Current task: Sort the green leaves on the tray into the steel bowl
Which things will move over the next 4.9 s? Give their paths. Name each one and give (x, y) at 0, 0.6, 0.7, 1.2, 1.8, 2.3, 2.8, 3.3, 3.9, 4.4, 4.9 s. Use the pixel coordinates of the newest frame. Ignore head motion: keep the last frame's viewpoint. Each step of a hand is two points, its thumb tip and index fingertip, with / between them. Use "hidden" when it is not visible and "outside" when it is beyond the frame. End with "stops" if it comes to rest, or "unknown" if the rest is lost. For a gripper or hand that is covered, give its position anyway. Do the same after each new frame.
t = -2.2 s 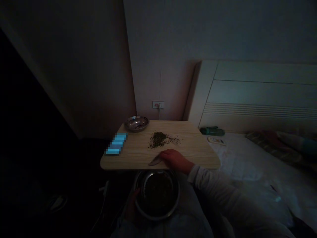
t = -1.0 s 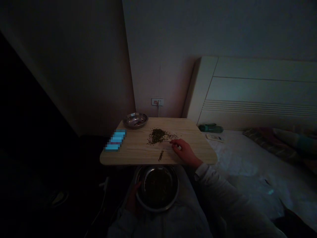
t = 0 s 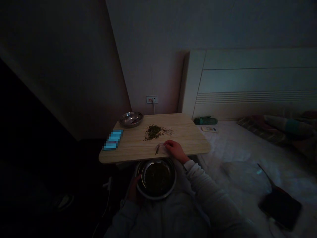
right hand: (166, 146)/(163, 146) (166, 146)/(163, 146) (166, 146)/(163, 146) (166, 146)/(163, 146) (165, 146)/(163, 146) (166, 146)/(163, 146) (165, 146)/(163, 146) (165, 146)/(162, 146) (164, 148)/(161, 148) (168, 146)/(163, 145) (166, 154)/(161, 153)

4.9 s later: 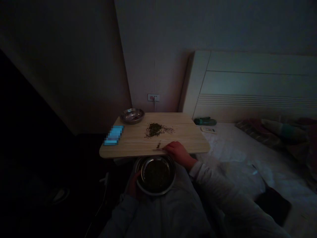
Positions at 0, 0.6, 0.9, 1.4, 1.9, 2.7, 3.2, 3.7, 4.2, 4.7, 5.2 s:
clear plastic scraper: (159, 149) (158, 139) (158, 142) (158, 144) (161, 143) (160, 145) (161, 148) (161, 147) (161, 144) (161, 145) (163, 144)
right hand: (166, 151)/(162, 150) (165, 139)/(161, 137) (165, 141)/(161, 140) (166, 143)/(161, 141) (167, 142)/(163, 140) (167, 144)/(163, 143) (168, 146)/(163, 146) (166, 148)/(162, 147) (166, 145)/(163, 144) (166, 146)/(162, 144) (169, 145)/(165, 143)

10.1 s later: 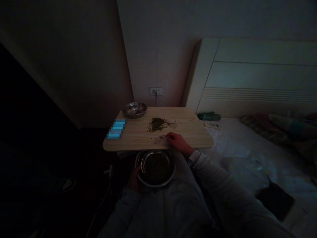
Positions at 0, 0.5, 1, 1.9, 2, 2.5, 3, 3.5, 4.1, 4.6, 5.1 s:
clear plastic scraper: (162, 139) (161, 141) (161, 140) (160, 140) (160, 140) (164, 139) (161, 140) (156, 136) (151, 141) (149, 145) (167, 135)
right hand: (168, 139)/(164, 138) (167, 140)/(163, 139) (167, 140)/(163, 139) (166, 141)/(163, 140) (166, 142)/(164, 140) (169, 141)/(167, 140) (166, 140)/(165, 139) (161, 134)/(160, 135) (157, 138)/(154, 138) (155, 145)/(151, 144) (171, 135)/(168, 135)

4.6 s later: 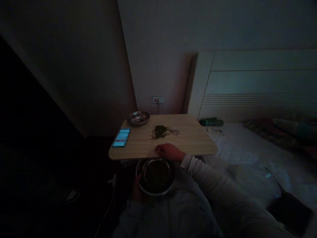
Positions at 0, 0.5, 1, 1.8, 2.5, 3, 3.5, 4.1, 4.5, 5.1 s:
clear plastic scraper: (153, 153) (170, 143) (170, 142) (168, 143) (169, 145) (167, 145) (167, 144) (164, 147) (159, 149) (165, 149)
right hand: (158, 152)/(155, 152) (174, 143)/(171, 143) (175, 139)/(172, 141) (173, 140)/(171, 141) (174, 145)/(173, 146) (172, 144)/(170, 144) (172, 144)/(169, 144) (169, 146)/(166, 145) (165, 147)/(162, 146) (169, 150)/(166, 150)

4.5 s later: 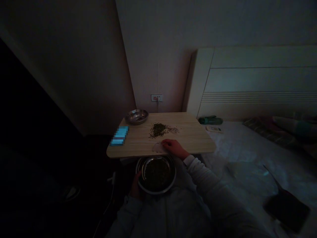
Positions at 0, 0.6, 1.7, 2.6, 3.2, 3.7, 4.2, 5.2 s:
clear plastic scraper: (158, 147) (163, 147) (163, 142) (160, 142) (156, 147) (170, 140) (168, 142) (174, 140)
right hand: (163, 145)/(160, 144) (167, 148)/(165, 148) (167, 142)/(167, 142) (165, 141)/(164, 141) (163, 145)/(160, 146) (176, 139)/(173, 140) (175, 141)/(172, 141) (180, 139)/(178, 140)

